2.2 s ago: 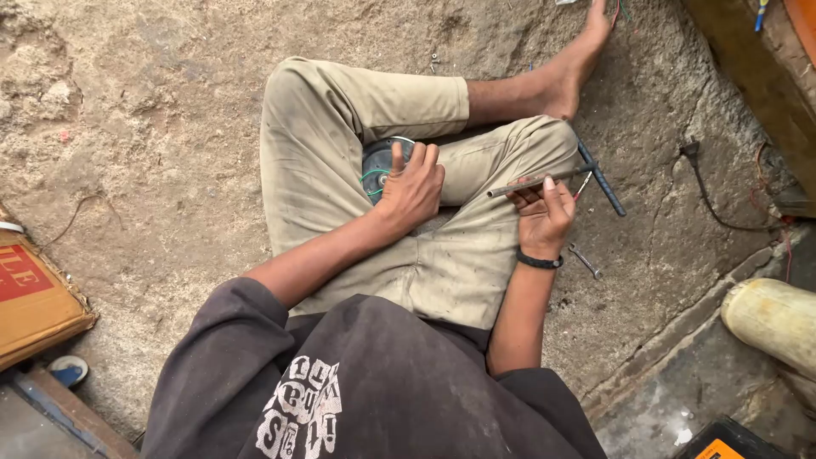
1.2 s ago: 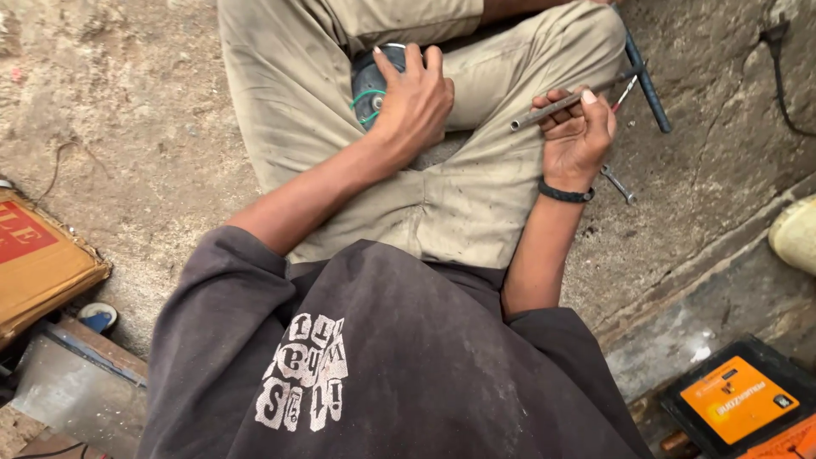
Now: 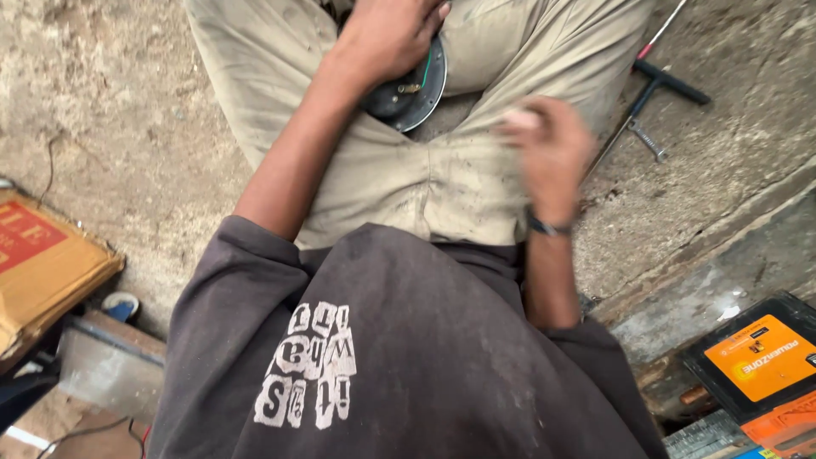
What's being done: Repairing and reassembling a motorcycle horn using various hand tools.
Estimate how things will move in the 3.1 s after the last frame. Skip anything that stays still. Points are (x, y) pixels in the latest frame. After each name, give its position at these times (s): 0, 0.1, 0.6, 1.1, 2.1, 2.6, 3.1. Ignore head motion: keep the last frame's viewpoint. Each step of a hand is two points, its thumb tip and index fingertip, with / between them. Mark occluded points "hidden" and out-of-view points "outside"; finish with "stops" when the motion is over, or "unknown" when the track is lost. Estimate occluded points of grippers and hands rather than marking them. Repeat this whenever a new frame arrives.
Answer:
round black motorcycle horn with green wire: (405, 83) (404, 80) (393, 76) (393, 66) stops
left hand: (443, 9)/(431, 8) (441, 9)/(430, 6) outside/(409, 6) outside outside outside/(421, 1) outside/(422, 5)
right hand: (528, 114)/(523, 101) (445, 86)/(448, 84) (427, 49)/(436, 65) (433, 55)/(439, 35) stops

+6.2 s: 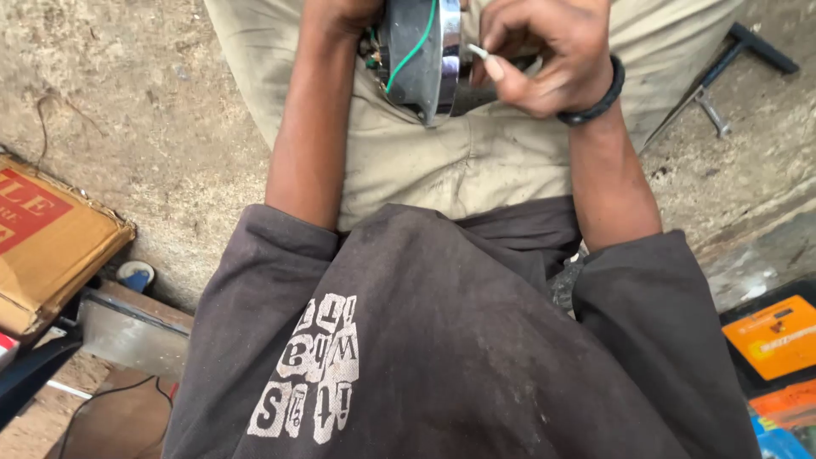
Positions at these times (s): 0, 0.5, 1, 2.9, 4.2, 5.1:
round black motorcycle horn with green wire: hidden (422, 39) (435, 65) outside stops
T-handle socket wrench with blue grip: (695, 94) (695, 94) (695, 94) (695, 94) (718, 126) outside
right hand: (487, 61)/(494, 51) outside outside (468, 7)/(433, 6) (727, 159)/(724, 157) outside

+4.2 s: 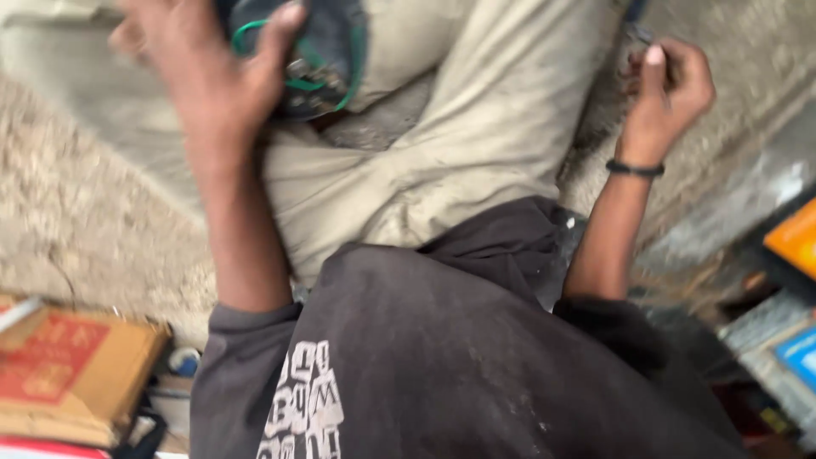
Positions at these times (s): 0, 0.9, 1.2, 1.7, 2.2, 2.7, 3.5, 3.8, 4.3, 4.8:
round black motorcycle horn with green wire: (303, 54) (303, 54) (303, 54) (314, 43) (328, 38) (333, 36) outside outside outside outside
T-handle socket wrench with blue grip: (634, 26) outside (478, 47) (410, 40) (398, 74) (354, 261) (388, 202) (436, 175) (487, 92) (513, 66)
left hand: (294, 35)/outside (300, 95)/(253, 54) (336, 35)/outside outside outside outside (227, 68)/(125, 9) (228, 57)/(169, 21) (243, 6)/outside (251, 10)/outside
right hand: (655, 55)/(654, 53) outside (409, 27)/(431, 9) (345, 32)/(372, 7) (333, 48)/(355, 38) (326, 211)/(345, 199) (348, 156)/(328, 120) (587, 218)/(512, 147) (588, 159)/(552, 120) (609, 131)/(586, 99)

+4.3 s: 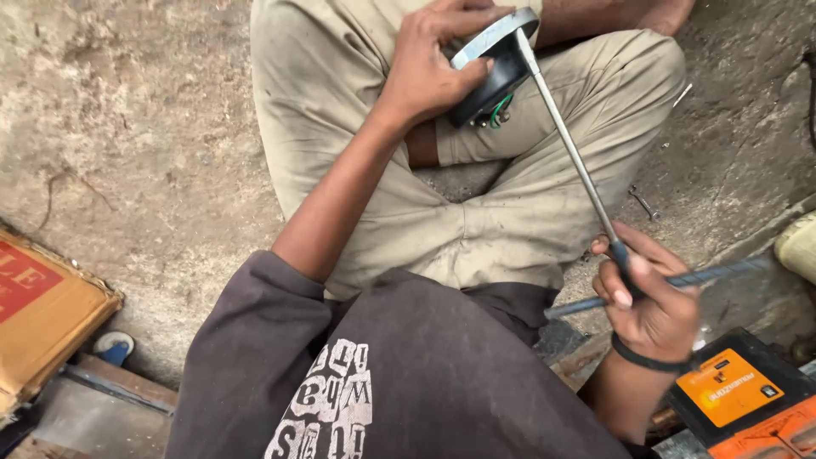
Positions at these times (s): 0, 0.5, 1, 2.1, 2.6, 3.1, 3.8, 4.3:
round black motorcycle horn with green wire: (491, 70) (488, 70) (474, 68) (490, 79) (493, 73) (498, 81) (490, 60) (538, 62)
T-handle socket wrench with blue grip: (589, 189) (606, 183) (625, 168) hidden hidden (707, 119) (641, 120) (638, 152)
left hand: (484, 66)/(502, 5) (484, 70)/(503, 20) (477, 59)/(493, 14) (496, 30)/(491, 26) (486, 20)/(478, 26) (469, 80)/(492, 32) (486, 76)/outside (559, 67)/(562, 12)
right hand: (642, 259)/(620, 226) (653, 249)/(645, 222) (673, 222)/(677, 216) unknown

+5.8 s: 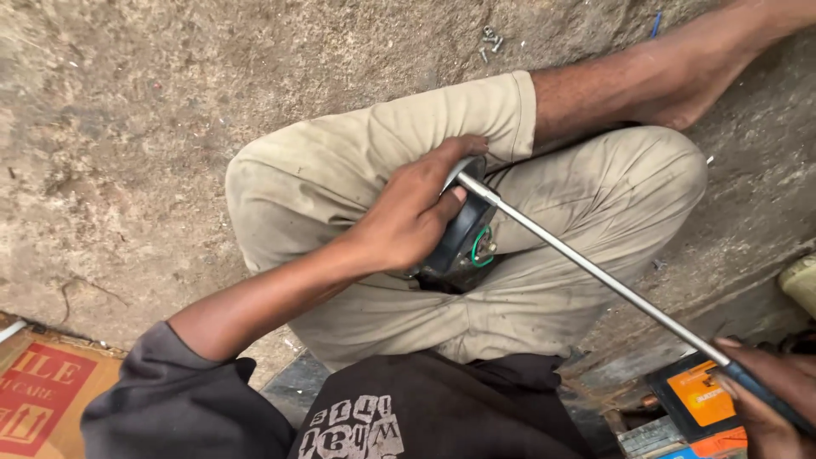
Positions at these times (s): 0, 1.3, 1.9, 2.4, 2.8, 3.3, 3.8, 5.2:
round black motorcycle horn with green wire: (459, 227) (459, 274) (461, 273) (462, 274) (466, 292) (467, 303) (458, 291) (466, 287)
T-handle socket wrench with blue grip: (644, 303) (600, 338) (582, 282) (580, 294) (600, 331) (571, 362) (585, 400) (620, 419)
left hand: (457, 191)/(482, 142) (470, 268)/(508, 220) (471, 269)/(510, 221) (478, 267)/(514, 223) (462, 305)/(521, 244) (476, 317)/(529, 275) (479, 291)/(502, 274) (485, 282)/(512, 260)
right hand: (718, 405)/(709, 367) (625, 384)/(635, 365) (639, 327)/(612, 318) (631, 342)/(603, 330) (656, 383)/(619, 366) (614, 417)/(587, 386) (612, 448)/(611, 422) outside/(633, 425)

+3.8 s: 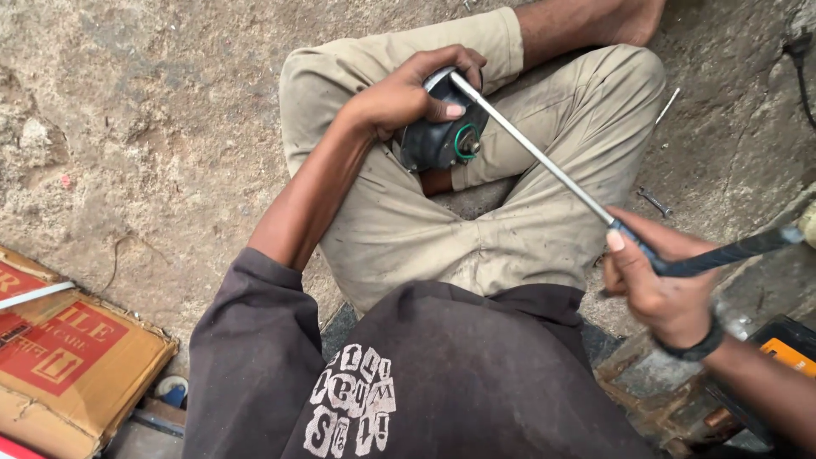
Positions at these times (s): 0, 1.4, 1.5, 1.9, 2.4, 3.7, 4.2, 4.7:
T-handle socket wrench with blue grip: (574, 189) (598, 162) (602, 164) (598, 153) (617, 121) (600, 142) (569, 134) (593, 149)
left hand: (460, 122)/(473, 90) (465, 114)/(479, 80) (466, 115)/(479, 80) (463, 115)/(478, 73) (453, 102)/(475, 63) (461, 111)/(478, 72) (460, 110)/(471, 79) (472, 117)/(477, 64)
right hand: (619, 237)/(609, 212) (636, 218)/(622, 185) (641, 201)/(622, 176) (651, 179)/(630, 178) (649, 135)/(653, 121) (667, 169)/(637, 167) (628, 158)/(601, 161) (659, 167)/(627, 169)

